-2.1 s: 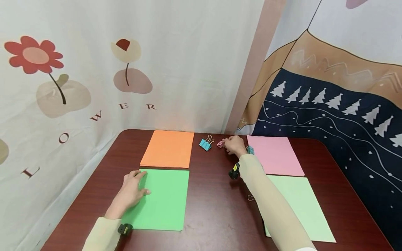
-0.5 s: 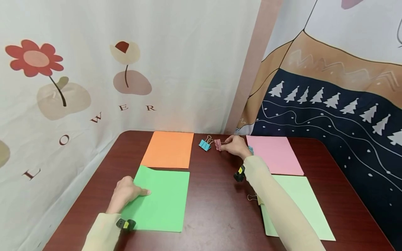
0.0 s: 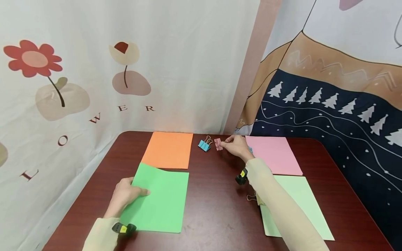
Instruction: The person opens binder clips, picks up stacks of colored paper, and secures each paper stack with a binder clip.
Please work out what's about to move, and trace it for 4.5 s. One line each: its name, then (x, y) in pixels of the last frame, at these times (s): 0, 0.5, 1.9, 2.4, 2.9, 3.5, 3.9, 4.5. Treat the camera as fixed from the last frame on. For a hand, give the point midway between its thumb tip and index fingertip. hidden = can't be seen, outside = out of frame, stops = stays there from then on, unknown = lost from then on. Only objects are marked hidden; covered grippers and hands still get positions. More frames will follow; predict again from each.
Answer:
bright green paper stack: (157, 199) (161, 195) (175, 168) (181, 161) (184, 158) (189, 160) stops
pink binder clip: (219, 144) (223, 144) (230, 149) (230, 149) (229, 151) (226, 153) (223, 155) (220, 157)
left hand: (138, 187) (143, 182) (157, 156) (162, 150) (166, 147) (171, 150) stops
right hand: (218, 144) (223, 143) (233, 149) (233, 149) (231, 151) (229, 153) (226, 155) (223, 157)

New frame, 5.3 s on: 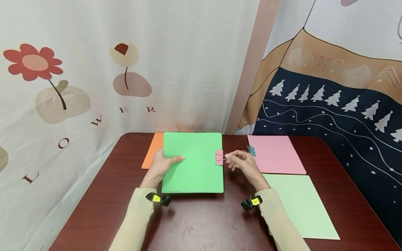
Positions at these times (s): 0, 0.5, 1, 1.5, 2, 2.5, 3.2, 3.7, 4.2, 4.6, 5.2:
bright green paper stack: (193, 162) (187, 166) (176, 176) (166, 188) (158, 198) (157, 200) stops
pink binder clip: (220, 158) (214, 163) (203, 173) (193, 183) (185, 193) stops
left hand: (175, 153) (168, 155) (157, 162) (146, 175) (138, 186) (136, 188) (132, 186) (139, 167) (147, 149) (150, 145) (156, 151)
right hand: (221, 157) (215, 163) (204, 174) (195, 184) (186, 193) (186, 196) (187, 190) (192, 169) (201, 148) (204, 141) (204, 136)

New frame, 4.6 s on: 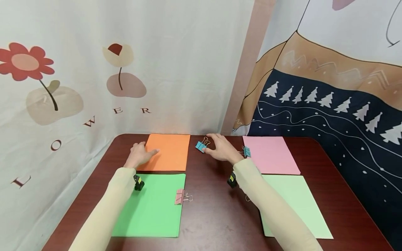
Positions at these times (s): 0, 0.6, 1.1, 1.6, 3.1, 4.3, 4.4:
blue binder clip: (201, 146) (201, 146) (201, 147) (201, 148) (208, 149) (217, 145) (218, 144)
left hand: (145, 146) (151, 153) (148, 151) (146, 150) (146, 150) (147, 143) (147, 143)
right hand: (199, 142) (199, 137) (198, 140) (197, 142) (208, 145) (220, 141) (221, 140)

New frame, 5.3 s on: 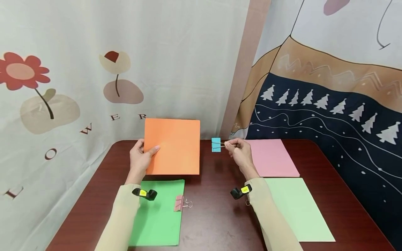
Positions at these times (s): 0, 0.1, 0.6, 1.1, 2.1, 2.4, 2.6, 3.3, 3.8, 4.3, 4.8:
orange paper stack: (172, 146) (173, 147) (174, 151) (176, 152) (180, 152) (178, 152) (177, 152) (168, 150) (162, 154) (162, 157) (162, 158)
blue binder clip: (216, 145) (216, 144) (215, 146) (211, 148) (207, 149) (205, 149) (203, 150) (193, 147) (187, 149) (185, 153) (186, 155)
left hand: (150, 144) (150, 144) (153, 148) (154, 149) (157, 150) (155, 149) (152, 149) (146, 145) (141, 149) (141, 153) (140, 157)
right hand: (220, 144) (220, 144) (220, 145) (216, 147) (210, 147) (209, 147) (206, 148) (196, 146) (188, 147) (187, 152) (186, 154)

